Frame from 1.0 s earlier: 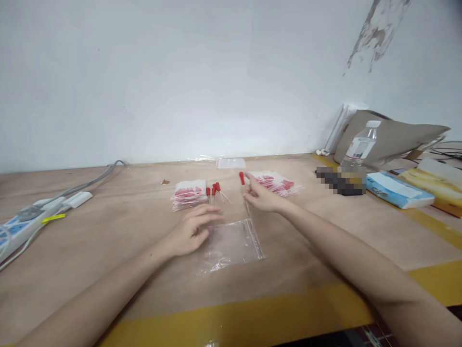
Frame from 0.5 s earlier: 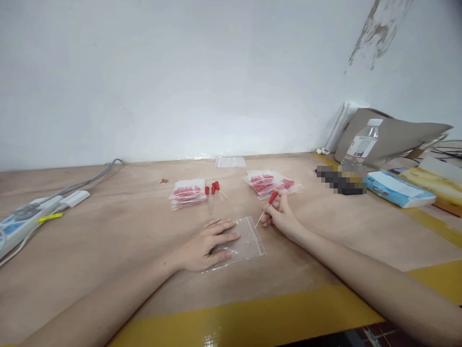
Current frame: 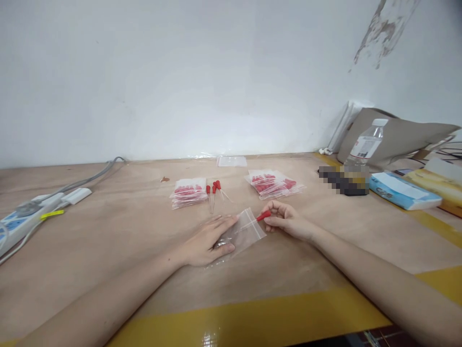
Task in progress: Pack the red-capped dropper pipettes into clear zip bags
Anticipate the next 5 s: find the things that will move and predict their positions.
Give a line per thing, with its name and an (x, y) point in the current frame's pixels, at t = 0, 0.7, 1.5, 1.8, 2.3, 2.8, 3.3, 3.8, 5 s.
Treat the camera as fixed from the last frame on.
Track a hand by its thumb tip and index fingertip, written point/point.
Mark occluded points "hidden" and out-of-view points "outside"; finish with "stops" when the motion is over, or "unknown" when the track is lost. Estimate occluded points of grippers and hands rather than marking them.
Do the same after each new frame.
clear zip bag: (237, 236) (239, 230) (240, 234) (240, 233) (241, 229) (241, 228) (241, 227) (241, 232) (241, 227)
red-capped dropper pipette: (257, 220) (245, 233) (243, 235) stops
red-capped dropper pipette: (222, 191) (222, 191) (221, 188) (227, 187) (277, 202) (259, 220) (242, 230) stops
red-capped dropper pipette: (217, 190) (217, 190) (217, 190) (217, 190) (217, 190) (217, 190) (217, 190) (225, 192) (246, 222)
left hand: (234, 247)/(240, 218) (228, 244)/(237, 224) (225, 235)/(227, 239) (226, 239)/(231, 236) (228, 245)/(236, 222) (229, 246)/(235, 217) (230, 246)/(226, 233) (226, 236)/(223, 237) (229, 245)/(232, 212)
right hand: (265, 219)/(267, 213) (258, 235)/(255, 238) (220, 193)/(222, 190) (223, 193)/(223, 187) (273, 198)/(283, 187) (264, 223)/(261, 220) (260, 207)/(256, 207) (222, 194)/(226, 191) (259, 220)/(257, 220)

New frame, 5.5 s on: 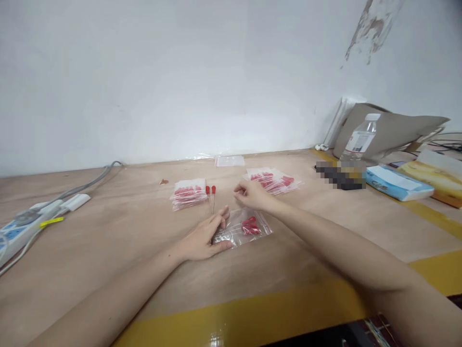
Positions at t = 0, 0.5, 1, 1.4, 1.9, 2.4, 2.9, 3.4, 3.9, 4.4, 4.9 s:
red-capped dropper pipette: (214, 197) (214, 192) (252, 183) (277, 197) (274, 199) (256, 210) (243, 218) (239, 219) stops
red-capped dropper pipette: (209, 197) (209, 197) (209, 197) (209, 197) (209, 197) (209, 197) (209, 197) (209, 197) (219, 189) (278, 191) (263, 202)
left hand: (231, 246)/(225, 235) (231, 244)/(234, 222) (230, 246)/(238, 222) stops
right hand: (238, 195)/(235, 192) (212, 196)/(214, 195) (250, 184)/(250, 167) (274, 196)/(283, 186) (271, 198)/(280, 192) (259, 212)/(259, 204) (254, 213)/(253, 205) (227, 196)/(226, 193) (225, 201)/(221, 194) (272, 194)/(284, 174) (263, 198)/(269, 194)

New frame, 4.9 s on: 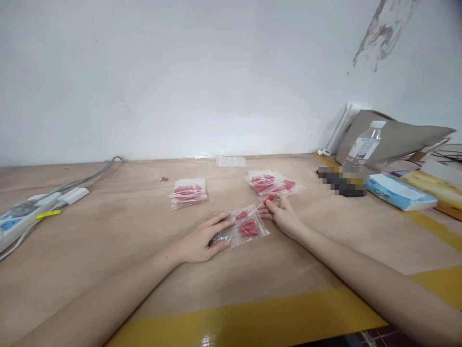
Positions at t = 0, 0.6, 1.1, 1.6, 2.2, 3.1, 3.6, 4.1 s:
clear zip bag: (240, 227) (240, 226) (243, 232) (237, 211) (222, 196) (227, 192) stops
red-capped dropper pipette: (263, 204) (240, 216) hidden hidden hidden hidden hidden hidden
left hand: (228, 243)/(236, 221) (228, 243)/(236, 218) (229, 245)/(241, 225) (209, 200)/(212, 191) (208, 209)/(212, 200) (217, 202)/(215, 207) (218, 203)/(219, 204) (218, 202)/(215, 205)
right hand: (264, 200)/(270, 197) (253, 215)/(251, 213) (254, 217)/(251, 209) (260, 217)/(258, 211) (238, 201)/(240, 203) (245, 198)/(246, 202) (226, 201)/(226, 202) (221, 200)/(223, 202)

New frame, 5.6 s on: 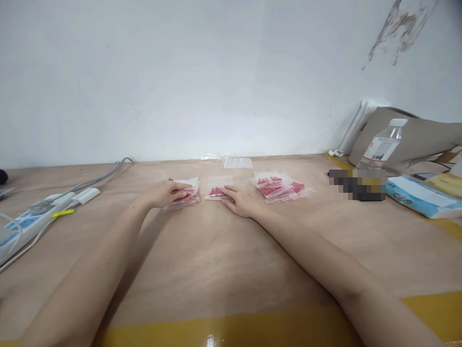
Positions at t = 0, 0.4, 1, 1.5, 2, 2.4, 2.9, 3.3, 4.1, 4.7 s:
clear zip bag: (219, 188) (219, 188) (218, 186) (218, 186) (218, 186) (218, 186) (218, 186) (216, 188) (209, 186) (209, 186)
zip bag of red-capped droppers: (186, 188) (184, 189) (236, 191) (236, 192) (235, 191) (234, 192) (234, 193) (231, 187) (222, 183) (222, 182)
zip bag of red-capped droppers: hidden hidden (182, 193) (182, 193) (182, 193) (182, 193) (182, 193) (186, 191) (181, 179) (237, 191)
left hand: (188, 195)/(192, 188) (183, 190)/(185, 188) (237, 201)/(240, 199) (224, 203)/(228, 202) (227, 202)/(228, 202) (224, 203)/(225, 206) (226, 205)/(228, 204) (199, 208)/(197, 185) (183, 174)/(183, 177) (238, 203)/(241, 196)
right hand: (224, 201)/(220, 189) (230, 200)/(224, 193) (249, 200)/(243, 200) (251, 200)/(248, 201) (232, 201)/(232, 203) (241, 199)/(242, 203) (245, 202)/(243, 197) (238, 194)/(233, 189) (229, 199)/(225, 186) (249, 201)/(245, 202)

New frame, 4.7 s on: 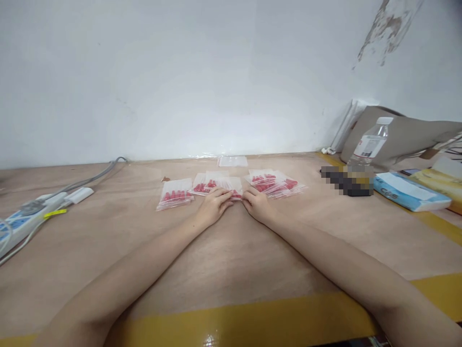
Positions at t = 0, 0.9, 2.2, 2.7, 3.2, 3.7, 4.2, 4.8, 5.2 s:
zip bag of red-capped droppers: (231, 189) (232, 192) (230, 191) (227, 191) (228, 191) (230, 191) (217, 180) (211, 178) (214, 179)
zip bag of red-capped droppers: (176, 191) (176, 191) (176, 191) (176, 191) (176, 191) (176, 191) (177, 190) (162, 176) (236, 192)
left hand: (232, 200)/(235, 193) (223, 204)/(225, 204) (221, 201)/(224, 200) (231, 202)/(233, 202) (224, 201)/(225, 201) (222, 202)/(225, 201) (184, 204)/(185, 188) (165, 165)/(171, 169) (233, 199)/(240, 193)
right hand: (243, 198)/(240, 200) (237, 203)/(235, 203) (237, 200)/(236, 200) (237, 201)/(236, 201) (245, 198)/(244, 200) (238, 203)/(232, 196) (231, 187)/(223, 185) (224, 192)/(217, 180) (245, 202)/(240, 188)

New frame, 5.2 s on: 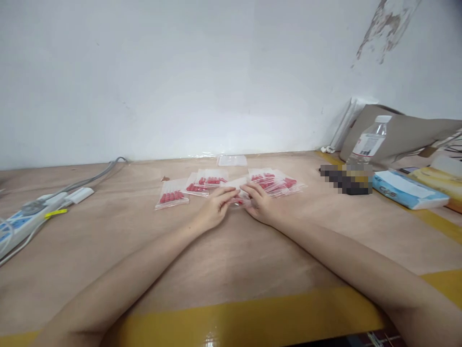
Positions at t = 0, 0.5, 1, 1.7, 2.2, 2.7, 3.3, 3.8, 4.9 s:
zip bag of red-capped droppers: (235, 191) (238, 209) (239, 212) (233, 209) (233, 209) (233, 209) (233, 208) (233, 208) (229, 205)
left hand: (232, 198)/(240, 192) (238, 228)/(238, 208) (231, 227)/(240, 210) (231, 215)/(235, 210) (231, 215)/(235, 207) (232, 216)/(234, 206) (228, 213)/(235, 205) (228, 213)/(234, 201) (229, 219)/(238, 210)
right hand: (245, 201)/(240, 187) (250, 226)/(242, 211) (243, 224)/(238, 213) (245, 215)/(243, 205) (242, 216)/(242, 214) (244, 217)/(242, 220) (243, 214)/(240, 210) (248, 213)/(242, 213) (243, 213)/(242, 208)

